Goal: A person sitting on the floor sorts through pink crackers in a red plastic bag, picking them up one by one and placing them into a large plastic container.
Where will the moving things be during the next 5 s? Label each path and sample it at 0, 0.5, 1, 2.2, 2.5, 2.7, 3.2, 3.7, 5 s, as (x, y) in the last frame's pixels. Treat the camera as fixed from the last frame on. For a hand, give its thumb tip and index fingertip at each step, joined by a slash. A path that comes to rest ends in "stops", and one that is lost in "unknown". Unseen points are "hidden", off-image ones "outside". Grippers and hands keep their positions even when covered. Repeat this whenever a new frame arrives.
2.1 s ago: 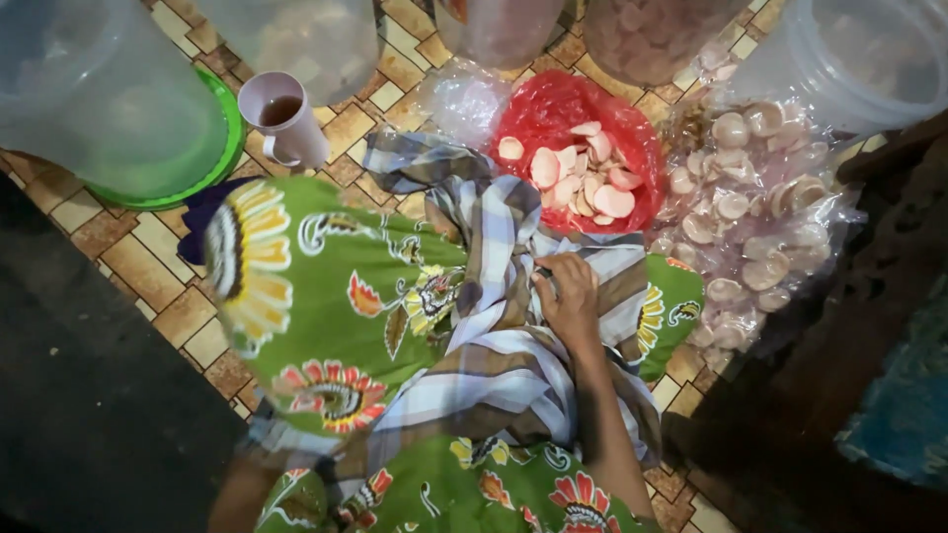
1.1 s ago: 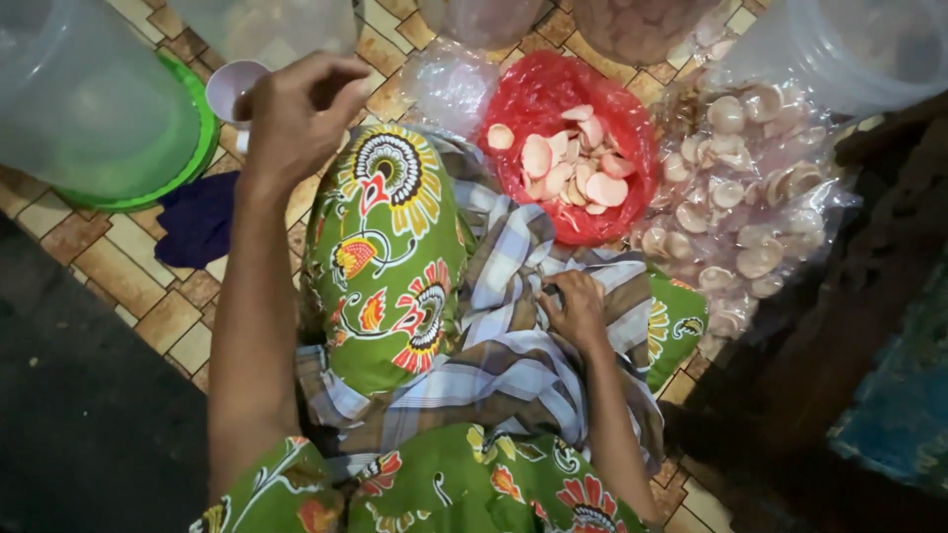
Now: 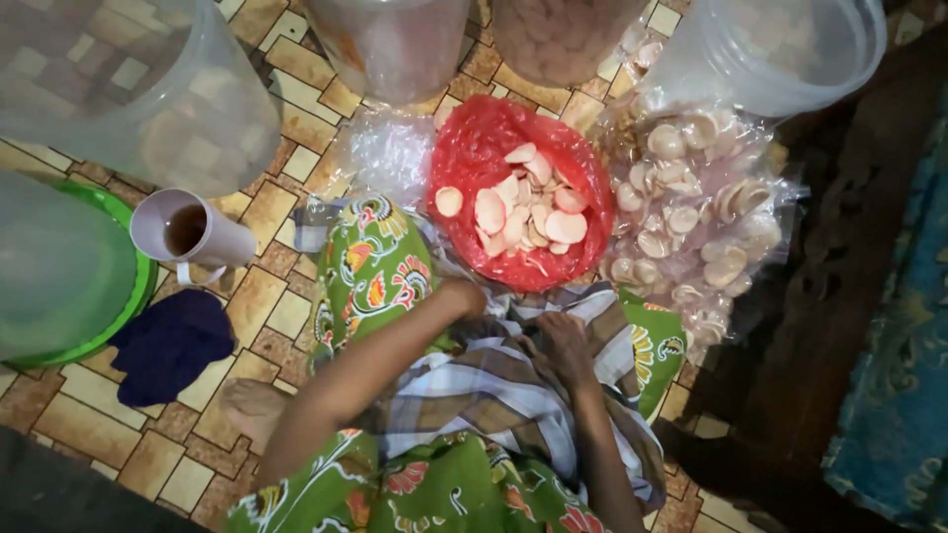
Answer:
small clear plastic bag: hidden hidden hidden (503, 250) (525, 301) (527, 301) (534, 283) (534, 280) (539, 294)
left hand: (483, 308)/(479, 305) (398, 168)/(400, 168) (387, 156)/(374, 145) (511, 224)/(508, 223) (532, 303)/(533, 301) (532, 298)/(532, 295) (524, 261)/(522, 253) (518, 252)/(516, 242) (544, 302)/(541, 285)
right hand: (524, 355)/(529, 327) (522, 336)/(526, 329) (512, 315)/(520, 318) (563, 290)/(556, 286) (548, 292)/(543, 292) (542, 294)/(543, 292) (565, 282)/(565, 280) (566, 282)/(568, 280) (553, 286)/(553, 282)

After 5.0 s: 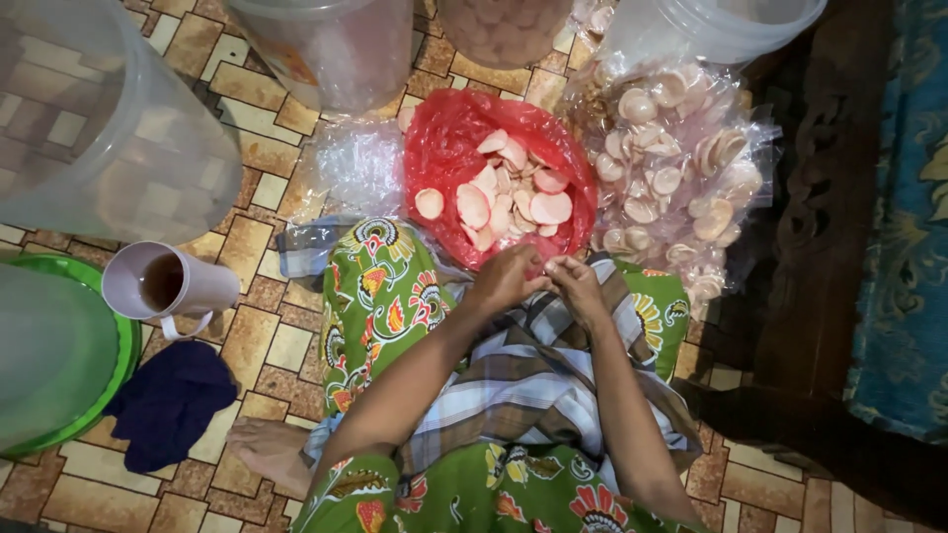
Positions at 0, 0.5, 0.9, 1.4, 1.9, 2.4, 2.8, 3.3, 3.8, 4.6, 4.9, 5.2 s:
small clear plastic bag: (536, 275) (536, 273) (538, 274) (543, 271) (553, 267) (547, 258) (538, 258) (533, 264) (536, 261) (533, 265) (531, 266) (526, 255)
left hand: (543, 282)/(538, 266) (533, 269)/(531, 267) (541, 272)/(533, 267) (545, 267)/(537, 267) (555, 276)/(547, 271) (530, 249)/(520, 221) (522, 245)/(518, 220) (519, 238)/(517, 218) (528, 255)/(532, 241) (531, 268)/(536, 255) (526, 264)/(527, 255) (518, 246)/(517, 241)
right hand: (548, 264)/(547, 261) (543, 264)/(544, 259) (544, 264)/(546, 259) (550, 260)/(552, 257) (558, 261)/(564, 261) (564, 263)/(569, 256) (557, 259)/(565, 252) (539, 276)/(539, 263) (543, 273)/(541, 260) (543, 272)/(538, 256) stops

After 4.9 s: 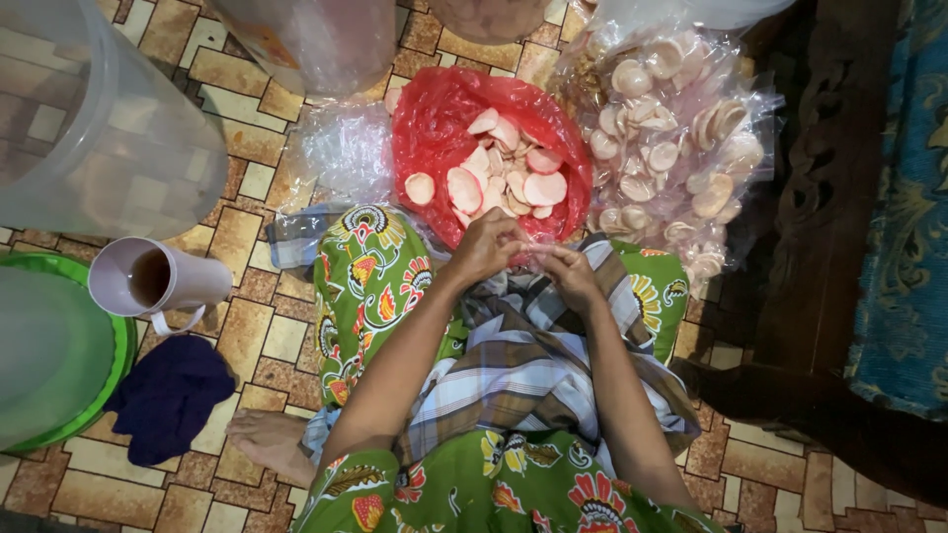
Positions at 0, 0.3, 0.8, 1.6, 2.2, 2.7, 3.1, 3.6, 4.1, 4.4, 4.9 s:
small clear plastic bag: (526, 252) (520, 241) (379, 170) (363, 166) (498, 220) (523, 239) (522, 238) (523, 237) (524, 247) (518, 255) (518, 279)
round pink cracker: (419, 188) (419, 188) (419, 188) (408, 195) (557, 235) (543, 237) (542, 237) (541, 238) (534, 247) (524, 258) (517, 281)
left hand: (520, 249)/(522, 240) (511, 231)/(511, 226) (356, 170)/(351, 168) (347, 166)/(345, 163) (479, 207)/(479, 204) (512, 230)/(514, 223) (511, 228)/(511, 222) (520, 241)/(524, 210) (520, 256)/(517, 225) (516, 265)/(513, 236) (518, 278)/(519, 264)
right hand: (535, 252)/(529, 239) (537, 251)/(535, 237) (478, 201)/(475, 192) (412, 189)/(421, 180) (559, 239)/(564, 235) (551, 238)/(557, 236) (551, 239)/(556, 236) (551, 239)/(555, 236) (546, 244)/(550, 240) (535, 258)/(537, 249) (528, 270)/(527, 262)

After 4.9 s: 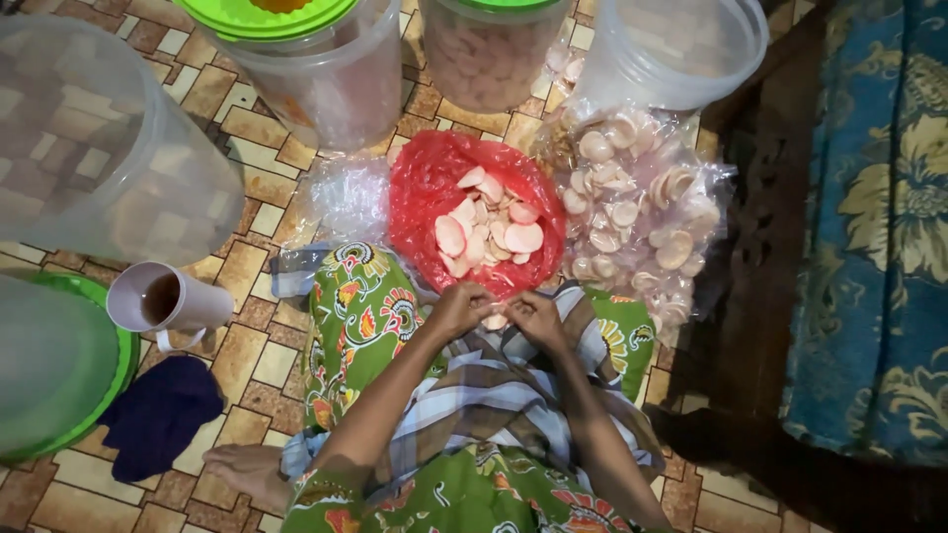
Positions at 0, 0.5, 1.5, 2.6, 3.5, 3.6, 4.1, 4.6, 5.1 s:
round pink cracker: (495, 318) (496, 292) (486, 323) (496, 315) (498, 317) (497, 319) (503, 321) stops
left hand: (494, 314)/(495, 301) (484, 294)/(481, 282) (480, 319)/(471, 315) (488, 311)/(489, 297) (489, 308)/(493, 300) (490, 308)/(495, 297) (493, 314)/(497, 302) (492, 314)/(495, 306) (496, 322)/(499, 308)

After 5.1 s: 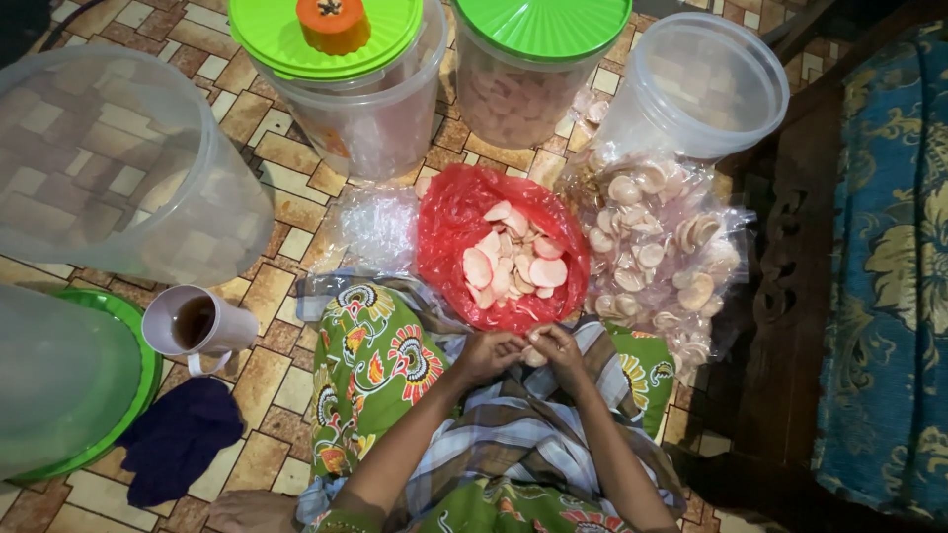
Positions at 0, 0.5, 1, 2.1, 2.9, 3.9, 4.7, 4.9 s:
small clear plastic bag: (532, 358) (530, 354) (528, 357) (519, 354) (522, 347) (516, 358) stops
round pink cracker: (533, 355) (530, 350) (529, 354) (519, 351) (522, 344) (516, 352) stops
left hand: (524, 359)/(527, 345) (517, 346)/(522, 339) (520, 351)/(521, 342) (515, 337)/(514, 336) stops

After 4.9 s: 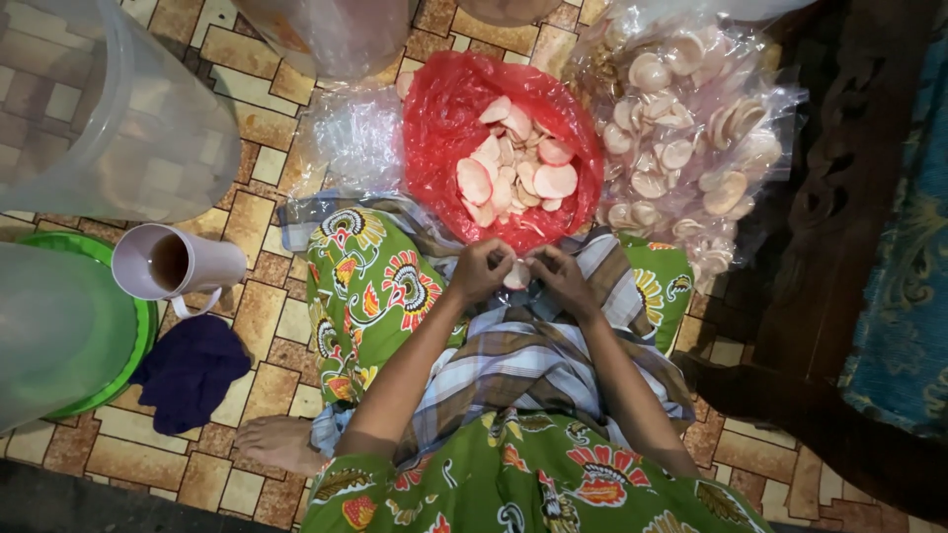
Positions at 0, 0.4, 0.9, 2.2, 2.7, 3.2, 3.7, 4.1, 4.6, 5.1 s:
small clear plastic bag: (515, 280) (522, 274) (538, 254) (696, 234) (697, 207) stops
round pink cracker: (515, 275) (524, 271) (540, 243) (693, 231) (697, 201) stops
small clear plastic bag: hidden hidden hidden hidden hidden hidden hidden (345, 138) (321, 160) (310, 170)
left hand: (518, 259)/(513, 256) (524, 265)/(520, 254) (518, 257)/(515, 259) (520, 261)/(521, 261) (511, 253)/(509, 255) (379, 181)/(376, 181) (387, 182)/(368, 167) (361, 171)/(361, 160) (313, 177)/(297, 164) (290, 194)/(262, 174)
right hand: (525, 261)/(523, 254) (530, 254)/(530, 249) (563, 237)/(560, 235) (735, 208)/(742, 207) (679, 245)/(735, 225) (626, 303)/(656, 260) (636, 286)/(654, 244) (633, 285)/(652, 246) (639, 302)/(657, 258) (636, 312)/(657, 268)

